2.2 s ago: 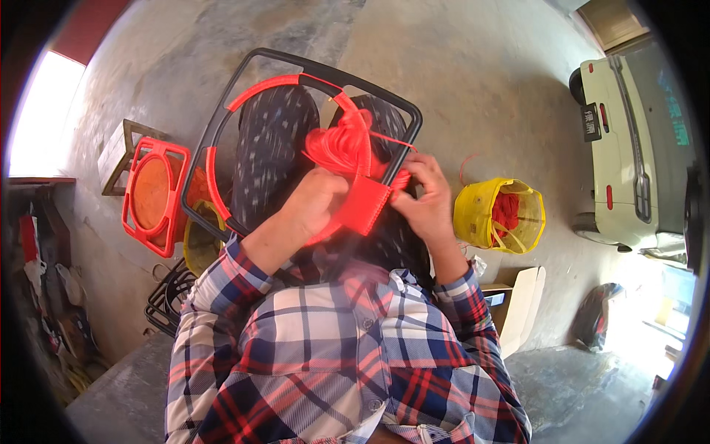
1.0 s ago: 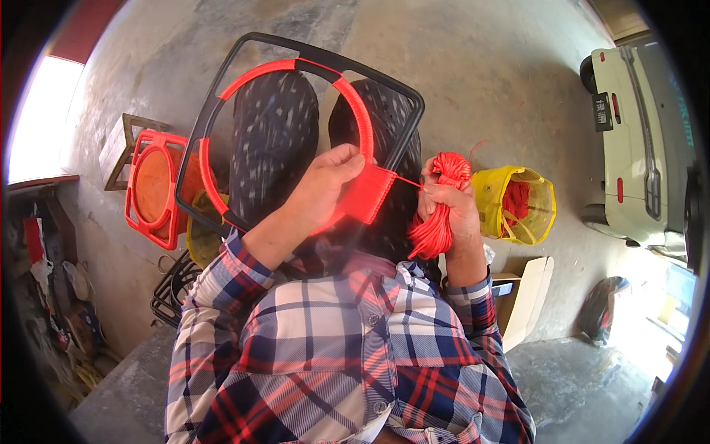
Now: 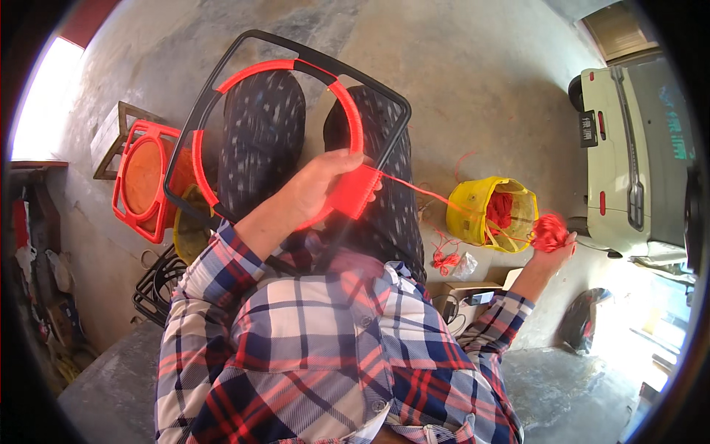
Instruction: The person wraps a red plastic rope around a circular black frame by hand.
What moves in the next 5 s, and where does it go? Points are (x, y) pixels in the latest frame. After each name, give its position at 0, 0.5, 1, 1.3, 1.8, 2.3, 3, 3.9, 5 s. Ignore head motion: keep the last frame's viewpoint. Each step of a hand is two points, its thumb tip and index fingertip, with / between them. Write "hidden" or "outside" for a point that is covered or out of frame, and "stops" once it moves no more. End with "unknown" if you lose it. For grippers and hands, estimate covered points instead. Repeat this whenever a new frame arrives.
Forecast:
black frame with red-wrapped ring: (283, 149) (294, 146) (290, 143) (279, 145) (289, 146) (290, 145) (293, 144) (297, 145) (286, 144)
bundle of red plastic rope: (549, 233) (394, 217) (377, 149) (423, 216) (445, 206) (432, 209) (429, 215) (426, 215) (438, 206)
left hand: (358, 154)/(373, 164) (349, 142)/(374, 156) (345, 169)/(343, 139) (338, 150)/(338, 136) (341, 134)/(369, 137) (348, 165)/(362, 158) (351, 165)/(363, 160) (350, 171)/(367, 156) (350, 151)/(365, 147)
right hand: (568, 228)/(564, 220) (389, 191)/(399, 153) (363, 161)/(366, 131) (435, 208)/(438, 206) (438, 187)/(434, 177) (421, 195)/(427, 203) (419, 199)/(424, 204) (413, 200)/(419, 200) (445, 183)/(444, 172)

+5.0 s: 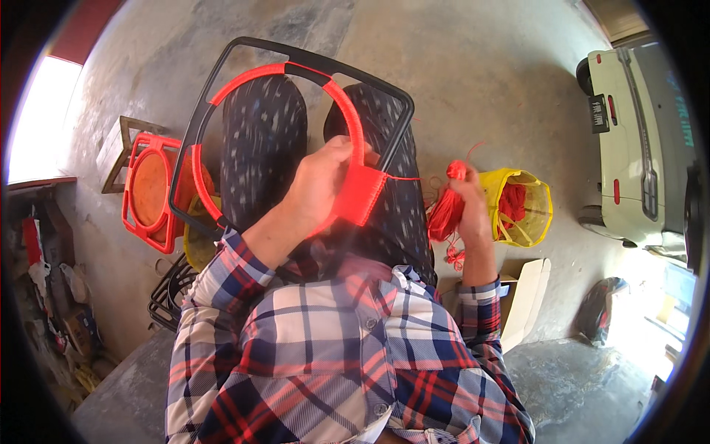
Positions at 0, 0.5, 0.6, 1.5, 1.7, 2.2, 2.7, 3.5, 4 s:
black frame with red-wrapped ring: (285, 151) (291, 151) (290, 153) (285, 151) (268, 154) (270, 154) (261, 156) (262, 155) (275, 150)
bundle of red plastic rope: (448, 204) (421, 135) (394, 137) (474, 215) (552, 236) (427, 213) (534, 206) (509, 202) (401, 209)
left hand: (352, 154)/(367, 148) (332, 147)/(350, 108) (338, 147)/(363, 113) (379, 163)/(382, 174) (357, 153)/(361, 162) (364, 155)/(364, 162) (347, 152)/(343, 155) (346, 150)/(343, 155) (361, 163)/(353, 168)
right hand: (453, 180)/(453, 168) (381, 139)/(382, 120) (381, 132)/(381, 113) (532, 221)/(521, 181) (579, 232)/(570, 204) (401, 215)/(407, 206) (561, 197)/(553, 183) (521, 196)/(511, 160) (391, 185)/(402, 127)

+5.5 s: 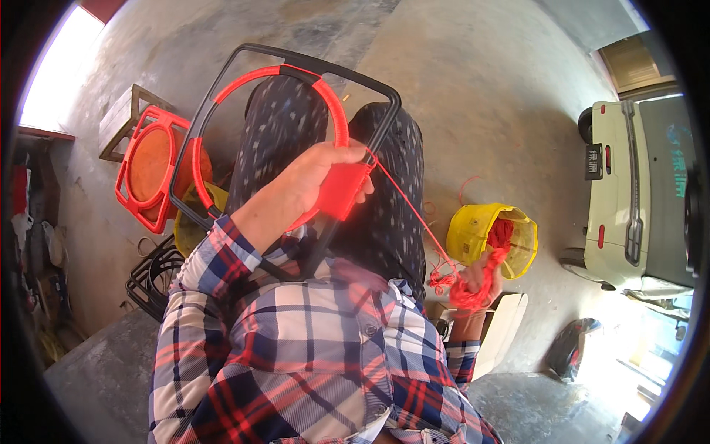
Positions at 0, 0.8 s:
black frame with red-wrapped ring: (277, 152) (293, 148)
bundle of red plastic rope: (477, 283) (396, 167)
left hand: (362, 154)/(361, 157) (358, 157)/(365, 115)
right hand: (501, 268)/(489, 265) (387, 144)/(394, 135)

